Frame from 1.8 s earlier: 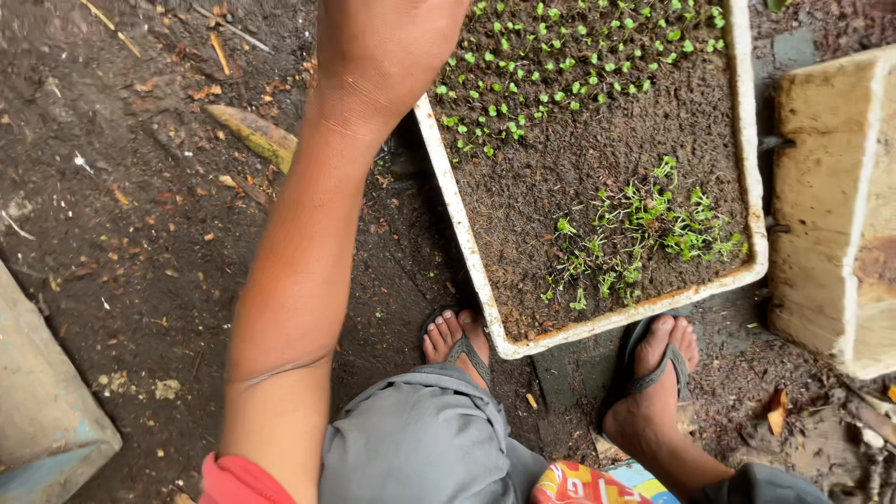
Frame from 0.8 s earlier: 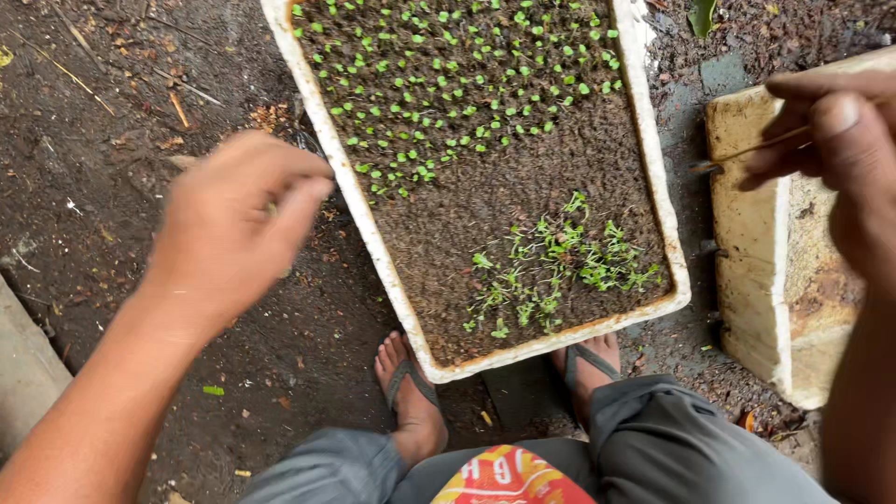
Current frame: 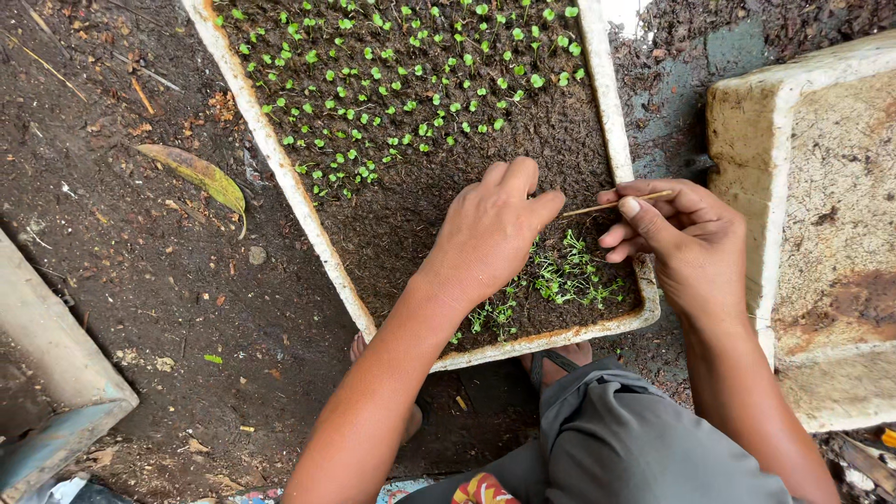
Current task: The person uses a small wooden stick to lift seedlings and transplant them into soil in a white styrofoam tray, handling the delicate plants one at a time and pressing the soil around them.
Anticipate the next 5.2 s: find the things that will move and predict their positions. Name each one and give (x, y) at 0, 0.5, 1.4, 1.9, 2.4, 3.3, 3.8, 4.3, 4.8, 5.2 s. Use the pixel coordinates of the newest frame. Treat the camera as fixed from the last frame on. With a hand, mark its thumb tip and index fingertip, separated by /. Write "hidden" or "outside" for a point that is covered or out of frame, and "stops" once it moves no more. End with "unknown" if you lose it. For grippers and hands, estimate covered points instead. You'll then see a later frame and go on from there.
thin wooden stick: (616, 204) (615, 199) (629, 212) (648, 161) (673, 94) (596, 78) (597, 74) (572, 88) (665, 117) (689, 148)
small green seedling: hidden hidden (571, 230) (568, 190) (492, 120) hidden hidden (534, 108) stops
left hand: (540, 214)/(539, 211) (544, 222)/(542, 216) (561, 231)/(575, 223) (554, 198)/(563, 194) (482, 129)/(486, 132) (495, 101)/(511, 98) (508, 97)/(522, 97) (490, 92)/(482, 101) (546, 225)/(546, 224) (569, 246)/(556, 236)
right hand: (625, 203)/(619, 196) (622, 195)/(618, 190) (585, 236)/(581, 215) (664, 169)/(666, 156) (680, 87)/(660, 68) (598, 72)/(599, 58) (593, 69)/(593, 59) (566, 84)/(564, 73) (678, 108)/(695, 90) (704, 139)/(717, 121)

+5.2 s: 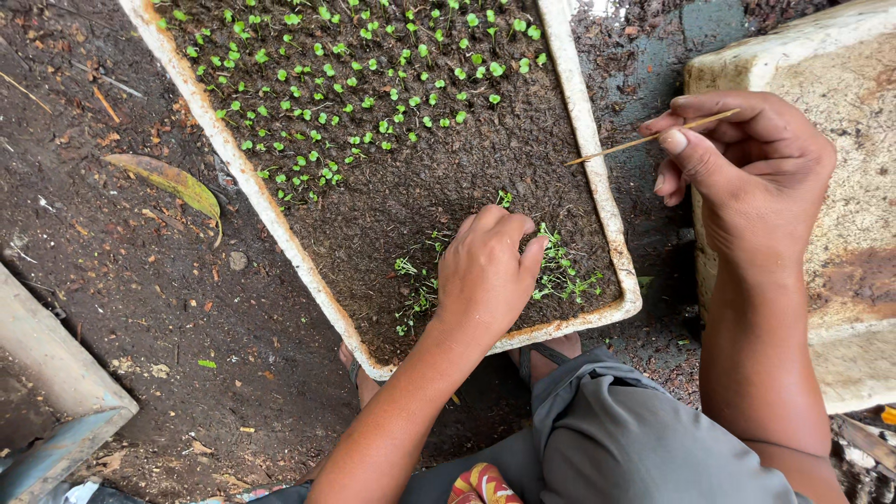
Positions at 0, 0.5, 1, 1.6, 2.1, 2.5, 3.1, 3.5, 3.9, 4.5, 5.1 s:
thin wooden stick: (654, 137) (691, 161) (601, 231) (600, 209) (627, 183) (630, 193) (601, 210) (633, 186) (800, 25) (588, 70) (586, 72)
small green seedling: hidden (549, 229) (533, 227) (535, 217) (569, 186) (568, 186) (546, 232) (534, 198) (487, 115) (509, 82) (515, 80)
left hand: (542, 242)/(529, 232) (539, 233)/(544, 234) (521, 232)/(525, 233) (525, 233)/(532, 208) (529, 238)/(529, 229) (495, 259)/(492, 214) (535, 229)/(543, 227) (494, 199)/(507, 192) (474, 114)/(482, 116) (499, 76)/(507, 74) (505, 70)/(505, 76)
right hand: (668, 127)/(681, 107) (697, 130)/(692, 122) (544, 254)/(543, 224) (548, 230)/(547, 222) (573, 201)/(572, 194) (570, 199)/(569, 191) (551, 235)/(549, 221) (573, 206)/(567, 191) (771, 36)/(717, 14) (599, 72)/(591, 55) (595, 76)/(587, 66)

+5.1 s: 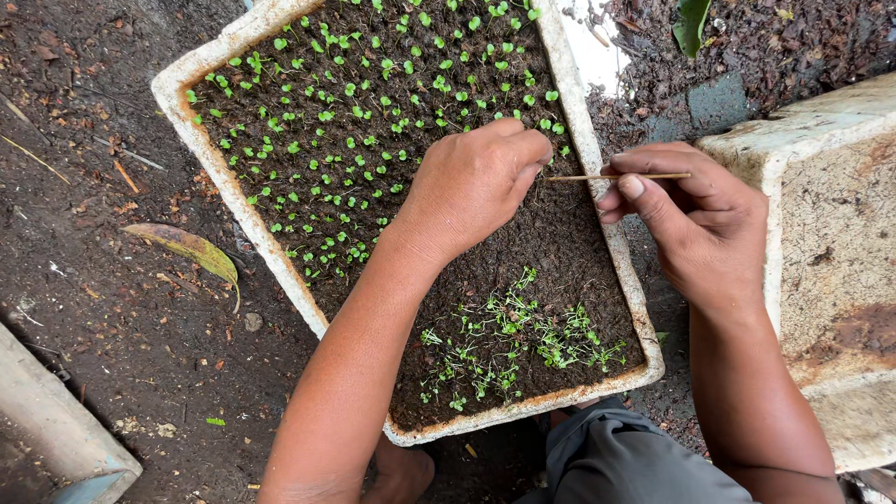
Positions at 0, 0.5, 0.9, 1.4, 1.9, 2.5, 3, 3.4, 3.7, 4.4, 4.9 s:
thin wooden stick: (619, 176) (603, 177) (594, 182) (610, 189) (597, 192) (671, 275) (646, 295) (646, 299) (683, 295) (673, 280) (687, 285)
small green seedling: hidden hidden hidden hidden hidden hidden hidden (578, 315) (584, 307) (567, 322) (563, 341)
left hand: (533, 162)/(533, 167) (531, 174)/(522, 177) (501, 229)/(506, 225) (487, 302)/(487, 293) (490, 311)/(491, 303) (569, 326)/(572, 323) (587, 323)/(571, 320) (588, 315)/(577, 306) (579, 310)/(574, 306) (560, 331)/(558, 322) (557, 348)/(554, 343)
right hand: (628, 182)/(619, 171) (614, 175)/(608, 170) (602, 183)/(592, 173) (616, 190)/(612, 178) (603, 194)/(593, 188) (680, 271)/(681, 254) (654, 291)/(651, 283) (659, 295)/(659, 282) (708, 288)/(707, 273) (691, 274)/(689, 260) (692, 271)/(681, 254)

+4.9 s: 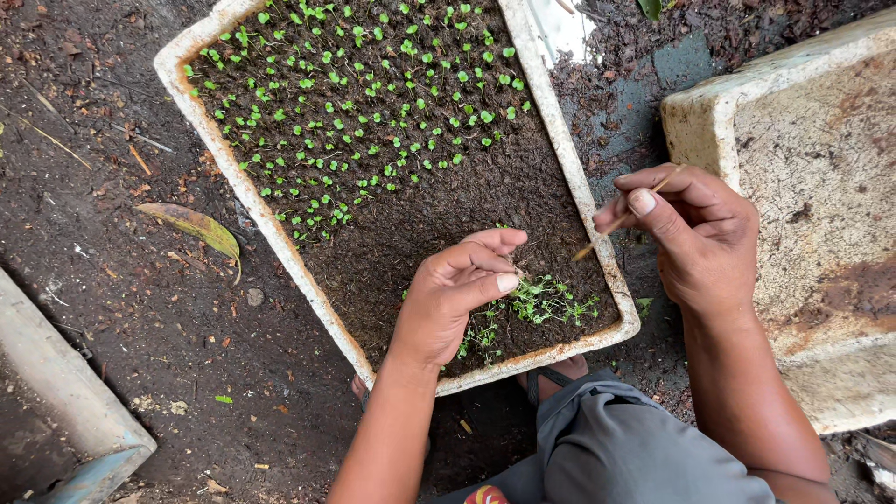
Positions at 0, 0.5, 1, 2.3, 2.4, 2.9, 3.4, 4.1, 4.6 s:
thin wooden stick: (630, 213) (670, 210) (645, 123) (575, 94) (577, 93) hidden hidden (637, 246) (681, 262)
small green seedling: (515, 272) (504, 278) (502, 165) hidden hidden (519, 112) (519, 112) hidden hidden
left hand: (513, 283)/(509, 276) (501, 274)/(498, 271) (488, 170)/(506, 157) (506, 112)/(528, 97) (506, 113)/(527, 102) (481, 123)/(513, 70) (441, 248)/(443, 241) (502, 272)/(511, 261) (572, 285)/(572, 264)
right hand: (632, 197)/(624, 185) (685, 191)/(666, 173) (660, 116)/(657, 100) (581, 85)/(577, 81) (581, 85)/(577, 80) (553, 102)/(544, 95) (727, 136)/(711, 124) (612, 256)/(623, 249) (639, 253)/(644, 248)

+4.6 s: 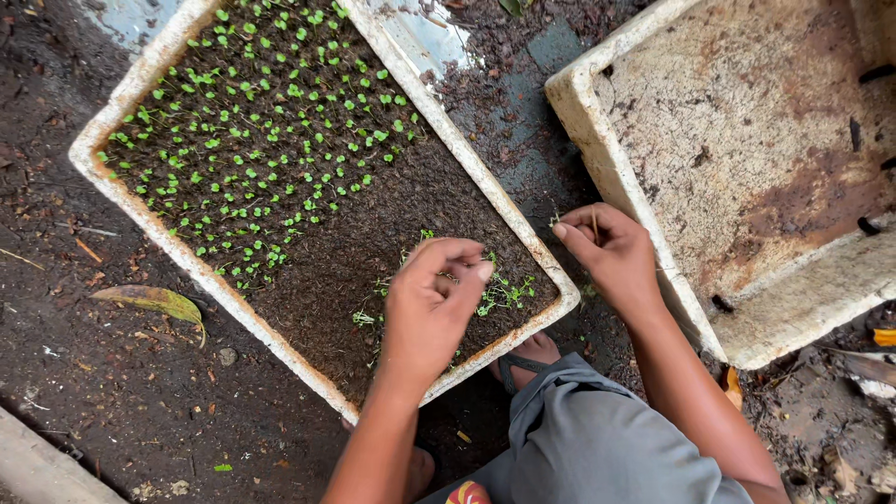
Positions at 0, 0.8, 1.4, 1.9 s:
thin wooden stick: (595, 227) (616, 231) (594, 224) (551, 193)
small green seedling: (554, 218) (567, 236) (547, 216) hidden
left hand: (482, 270)/(480, 251) (549, 233)/(551, 228) (551, 224)/(541, 211) (500, 219)/(493, 222)
right hand: (557, 228)/(561, 222) (573, 245)/(575, 241) (552, 226)/(553, 215) (543, 206)/(522, 168)

